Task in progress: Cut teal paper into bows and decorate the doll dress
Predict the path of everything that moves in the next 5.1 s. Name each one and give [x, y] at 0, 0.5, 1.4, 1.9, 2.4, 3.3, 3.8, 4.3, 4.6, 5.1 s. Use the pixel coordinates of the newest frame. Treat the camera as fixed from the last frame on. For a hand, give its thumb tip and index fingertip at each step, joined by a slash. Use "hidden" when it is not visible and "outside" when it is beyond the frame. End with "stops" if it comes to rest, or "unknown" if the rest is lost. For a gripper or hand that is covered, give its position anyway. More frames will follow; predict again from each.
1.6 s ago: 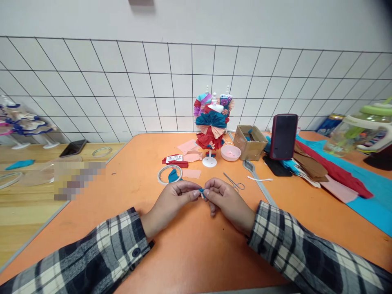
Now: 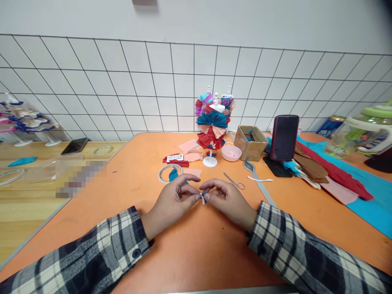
left hand: [202, 196]/[198, 180] [202, 193]/[200, 185] [199, 191]/[198, 194] [201, 191]/[198, 194] [202, 190]/[200, 193] [202, 194]/[200, 195] [202, 194]/[200, 197] [201, 192]/[200, 196] [202, 191]/[201, 192] [203, 196]/[200, 199]
right hand: [205, 195]/[201, 190] [203, 194]/[203, 195] [203, 192]/[204, 194] [202, 192]/[202, 196] [202, 191]/[203, 192] [202, 192]/[203, 192] [203, 195]/[205, 196] [205, 192]/[202, 188] [203, 194]/[204, 195] [204, 197]/[207, 199]

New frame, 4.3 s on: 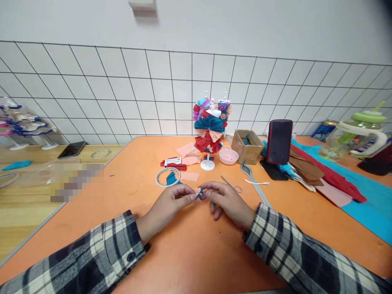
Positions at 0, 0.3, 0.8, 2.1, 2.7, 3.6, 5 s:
small teal and pink paper bow: [200, 194] [200, 194] [200, 198] [203, 198] [203, 201] [203, 200] [199, 195]
right hand: [202, 196]/[199, 192] [200, 197]/[201, 199] [201, 200]/[204, 203] [204, 194]/[204, 191] [205, 197]/[205, 199] [206, 192]/[203, 193] [201, 195]/[203, 195]

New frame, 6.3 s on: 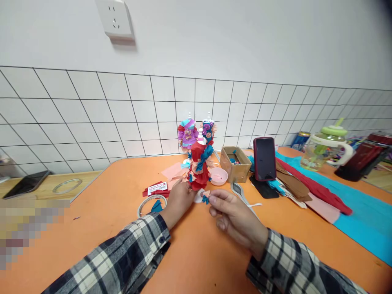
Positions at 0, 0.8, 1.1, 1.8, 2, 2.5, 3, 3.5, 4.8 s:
small teal and pink paper bow: [205, 197] [204, 169] [203, 173] [217, 191] [233, 156] [214, 150] [215, 151] [212, 154] [210, 155]
red and teal doll dress on mannequin stand: hidden [201, 167] [201, 167] [207, 169] [207, 169] [208, 169] [207, 170] [209, 171] [202, 170]
round pink dish: [218, 176] [218, 176] [218, 176] [218, 176] [218, 176] [218, 176] [218, 176] hidden [224, 190]
right hand: [209, 199]/[208, 199] [210, 171]/[206, 171] [206, 174]/[205, 175] [222, 187]/[222, 190] [233, 159]/[233, 162] [216, 149]/[217, 153] [217, 151]/[221, 151] [215, 155]/[206, 151] [230, 192]/[226, 196]

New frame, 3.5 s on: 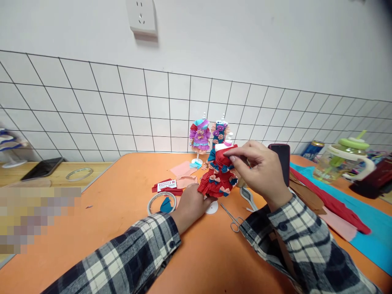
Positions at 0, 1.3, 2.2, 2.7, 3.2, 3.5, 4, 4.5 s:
left hand: [214, 197]/[211, 191] [206, 197]/[209, 186] [205, 215]/[193, 211] [215, 240]/[202, 231] [219, 256]/[206, 242] [219, 259]/[206, 245] [218, 259]/[205, 245] [229, 281]/[234, 267]
right hand: [234, 158]/[225, 153] [240, 196]/[236, 200] [239, 191]/[237, 195] [242, 193]/[235, 196] [240, 195]/[236, 196] [241, 193]/[235, 198] [239, 196]/[231, 194] [241, 191]/[235, 194]

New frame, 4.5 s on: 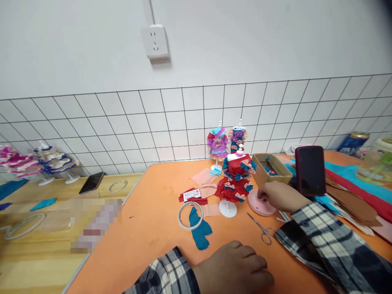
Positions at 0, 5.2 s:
left hand: [268, 293]/[272, 279] outside/[281, 274]

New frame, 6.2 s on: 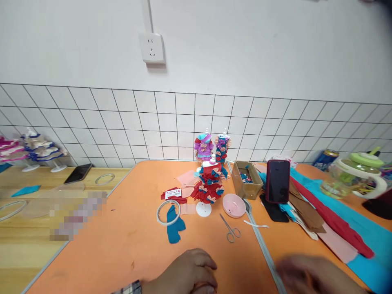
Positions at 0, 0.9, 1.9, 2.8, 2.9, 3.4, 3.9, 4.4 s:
red and teal doll dress on mannequin stand: [209, 185] [210, 186] [212, 192] [212, 194] [212, 193] [208, 191] stops
left hand: outside [201, 208]/[200, 200] [204, 214]/[208, 215] [204, 215]/[206, 216] [204, 215]/[207, 216] [200, 214]/[204, 218] stops
right hand: [272, 256]/[265, 247] [234, 196]/[233, 198] [227, 183]/[224, 179] [225, 182]/[221, 178] [224, 184]/[221, 179] [247, 206]/[243, 209] [237, 213]/[235, 211] [233, 187]/[230, 188]

